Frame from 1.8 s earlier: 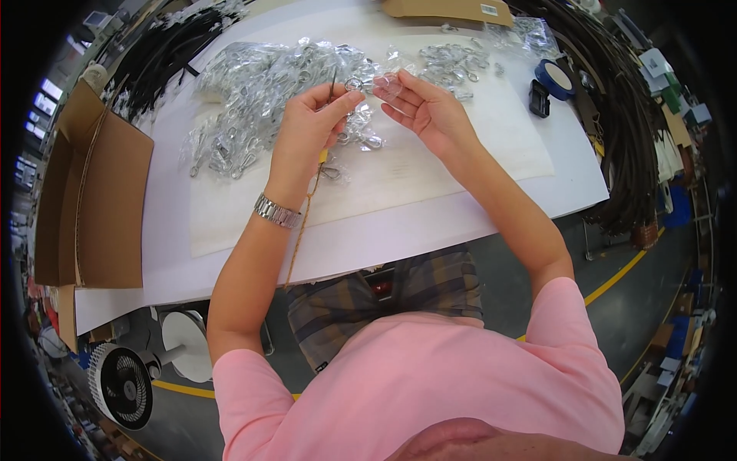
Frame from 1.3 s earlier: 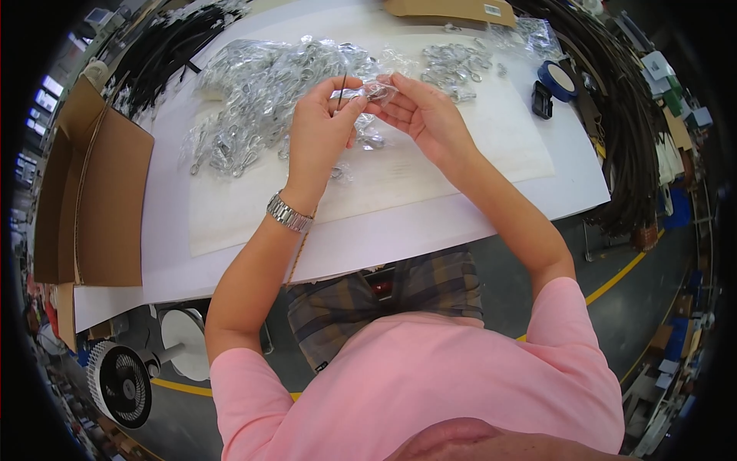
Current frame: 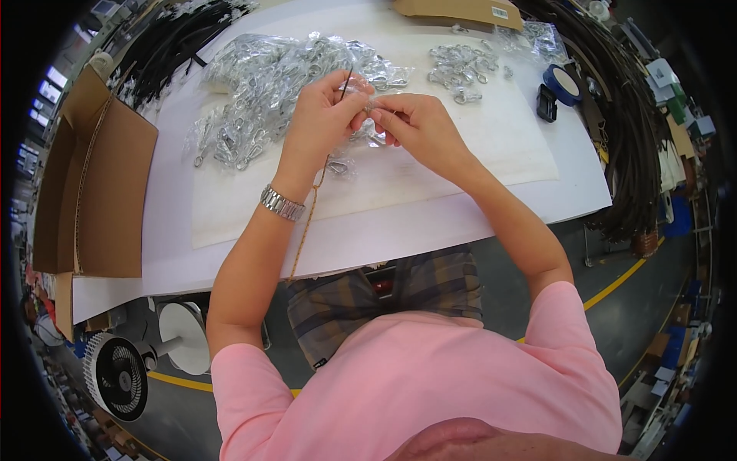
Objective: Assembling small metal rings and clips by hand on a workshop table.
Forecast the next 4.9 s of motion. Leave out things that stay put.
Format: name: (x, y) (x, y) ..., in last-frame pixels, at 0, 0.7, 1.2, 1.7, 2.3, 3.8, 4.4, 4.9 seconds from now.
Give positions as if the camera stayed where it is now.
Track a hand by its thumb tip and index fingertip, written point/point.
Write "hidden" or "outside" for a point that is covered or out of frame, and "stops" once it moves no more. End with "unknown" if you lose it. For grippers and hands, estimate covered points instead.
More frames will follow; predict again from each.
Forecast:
yellow-handled awl with orange cord: (339, 107) (356, 127) (337, 98) (341, 100) (340, 101) (347, 100) (353, 128) (351, 131)
metal clip in clear plastic bag: (395, 81) (395, 81) (395, 81) (392, 87) (380, 123) (390, 119) (387, 93) (386, 99)
left hand: (365, 93)/(366, 93) (372, 112)/(388, 95) (355, 87)/(364, 82) (364, 90)/(369, 97) (370, 91)/(359, 108) (370, 90)/(368, 88) (384, 97)/(388, 110) (389, 108)/(388, 115)
right hand: (376, 113)/(374, 122) (388, 106)/(381, 120) (445, 51)/(427, 53) (400, 93)/(408, 87) (381, 97)/(373, 111) (386, 97)/(377, 112) (396, 71)/(374, 83) (401, 75)/(381, 89)

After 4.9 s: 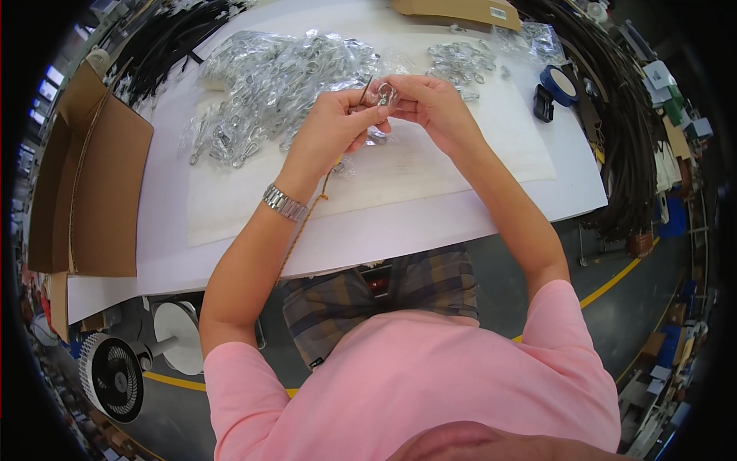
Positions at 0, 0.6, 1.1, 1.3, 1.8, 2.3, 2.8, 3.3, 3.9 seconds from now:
yellow-handled awl with orange cord: (349, 129) (339, 117) (349, 111) (357, 109) (337, 109) (334, 117) (345, 120) (344, 119) (335, 129)
metal clip in clear plastic bag: (385, 97) (379, 93) (385, 88) (385, 87) (377, 113) (373, 105) (377, 94) (373, 90) hidden
left hand: (388, 106)/(386, 113) (371, 89)/(374, 94) (378, 96)/(372, 84) (380, 93)/(374, 81) (373, 94)/(373, 99) (368, 93)/(375, 90) (370, 98)/(387, 88) (366, 93)/(376, 82) (358, 97)/(371, 96)
right hand: (400, 74)/(380, 87) (413, 63)/(391, 74) (407, 70)/(384, 78) (394, 81)/(378, 86) (380, 95)/(363, 99) (388, 97)/(374, 109) (389, 91)/(379, 94) (382, 92)/(374, 94) (464, 126)/(441, 93)

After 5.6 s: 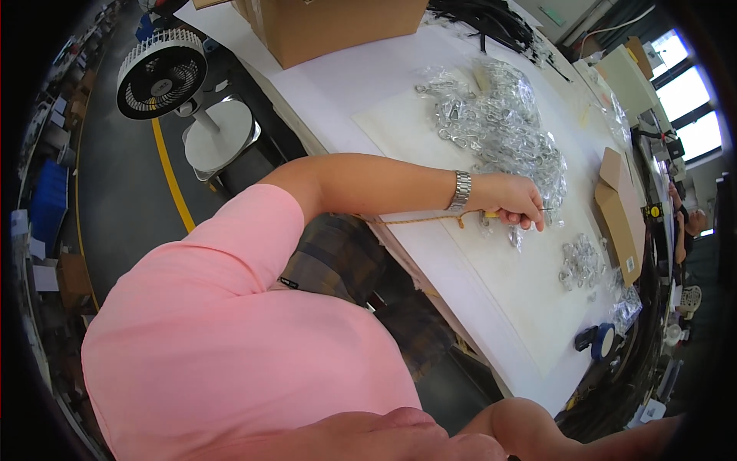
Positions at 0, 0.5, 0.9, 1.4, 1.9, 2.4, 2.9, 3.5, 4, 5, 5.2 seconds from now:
yellow-handled awl with orange cord: (512, 212) (513, 220) (518, 205) (514, 201) (514, 213) (520, 201) (525, 204) (524, 213) (520, 214) (520, 202) (525, 197)
metal clip in clear plastic bag: (516, 239) (516, 239) (516, 239) (520, 247) (539, 243) (523, 237) (521, 232) (530, 249) (541, 232) (543, 227) (550, 225)
left hand: (539, 228)/(537, 235) (538, 227)/(537, 235) (545, 213)/(544, 222) (542, 206)/(540, 214) (543, 225)/(528, 227) (540, 216)/(519, 209) (538, 218)/(515, 214) (546, 222)/(524, 218) (543, 231)/(533, 231) (531, 224)/(530, 218) (544, 220)/(538, 218)

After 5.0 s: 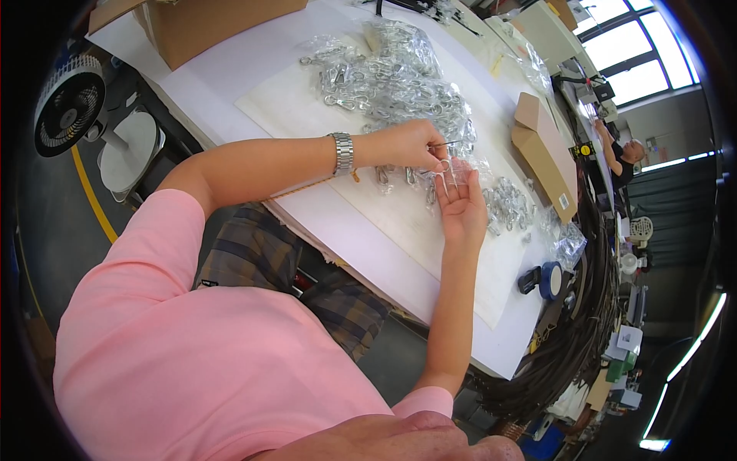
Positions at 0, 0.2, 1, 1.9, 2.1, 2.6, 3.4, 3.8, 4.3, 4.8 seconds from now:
metal clip in clear plastic bag: (453, 172) (460, 169) (464, 166) (466, 166) (470, 169) (454, 159) (456, 169) (457, 169) (486, 180) hidden
metal clip in clear plastic bag: hidden hidden hidden hidden hidden hidden (432, 197) (432, 197) (432, 197) (438, 181)
left hand: (439, 171)/(437, 165) (450, 164)/(444, 163) (449, 168)/(438, 168) (454, 165)/(443, 167) (459, 161)/(446, 166) (452, 158)/(443, 157) (447, 158)/(449, 166) (445, 166)/(454, 166) (448, 161)/(450, 162) (446, 159)/(439, 160)
right hand: (478, 171)/(462, 162) (484, 173)/(469, 164) (488, 175)/(473, 161) (466, 166)/(463, 152) (472, 167)/(471, 152) (450, 166)/(440, 159) (457, 170)/(442, 178) (456, 170)/(442, 181) (481, 183)/(474, 185) (444, 197)/(454, 203)

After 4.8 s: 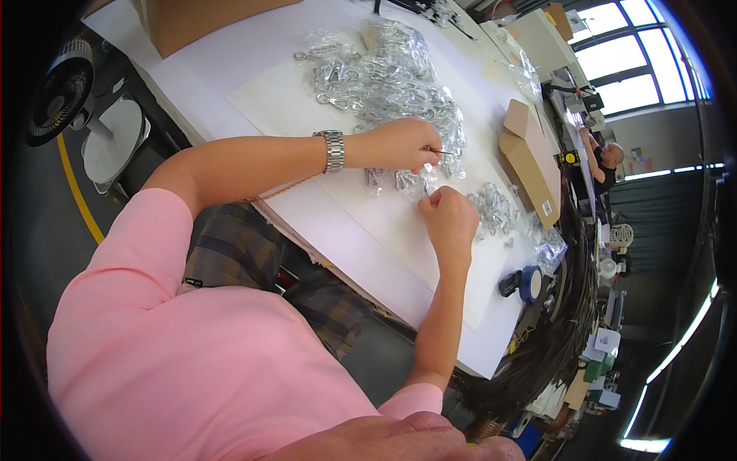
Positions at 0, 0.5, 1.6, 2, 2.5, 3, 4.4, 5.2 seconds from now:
yellow-handled awl with orange cord: (419, 150) (416, 154) (418, 163) (424, 169) (413, 175) (414, 165) (418, 157) (421, 149)
metal clip in clear plastic bag: (427, 184) (435, 196) (427, 202) (457, 184) (453, 188) (446, 178) (455, 176) (446, 183)
left hand: (436, 163)/(428, 164) (442, 171)/(424, 178) (435, 179)/(423, 169) (451, 187)/(434, 188) (446, 193)/(435, 196) (440, 187)/(433, 187) (439, 175)/(422, 177) (453, 172)/(445, 178)
right hand: (431, 199)/(440, 206) (442, 190)/(435, 193) (431, 189)/(415, 192) (471, 171)/(453, 161) (478, 176)/(458, 162) (462, 175)/(448, 163) (478, 182)/(464, 166) (456, 173)/(437, 171)

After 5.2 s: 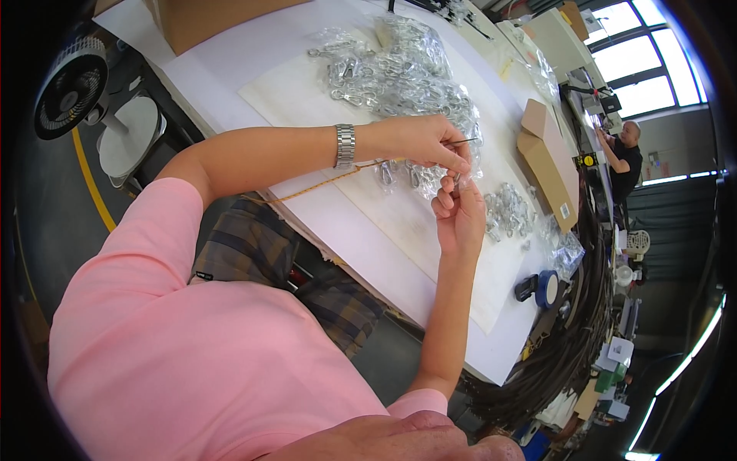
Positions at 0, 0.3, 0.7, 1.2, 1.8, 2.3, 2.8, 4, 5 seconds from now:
yellow-handled awl with orange cord: (435, 146) (436, 145) (429, 132) (432, 170) (429, 156) (419, 149) (426, 152) (427, 149) (423, 168)
metal clip in clear plastic bag: (461, 181) (457, 179) (460, 164) (468, 172) (494, 203) hidden hidden hidden hidden
metal clip in clear plastic bag: hidden hidden hidden hidden (471, 168) (465, 160) (456, 182) (446, 186) (459, 170)
left hand: (468, 170)/(460, 176) (465, 168)/(455, 165) (458, 138)/(461, 147) (457, 173)/(466, 181) (450, 159)/(450, 169) (446, 157)/(442, 167) (457, 157)/(449, 158) (455, 165)/(432, 165) (456, 180)/(447, 189)
right hand: (471, 172)/(453, 169) (469, 173)/(448, 170) (461, 173)/(446, 167) (463, 180)/(460, 175) (495, 202)/(503, 195) (460, 172)/(468, 178) (459, 183)/(450, 186) (449, 181)/(433, 181) (482, 167)/(460, 151)

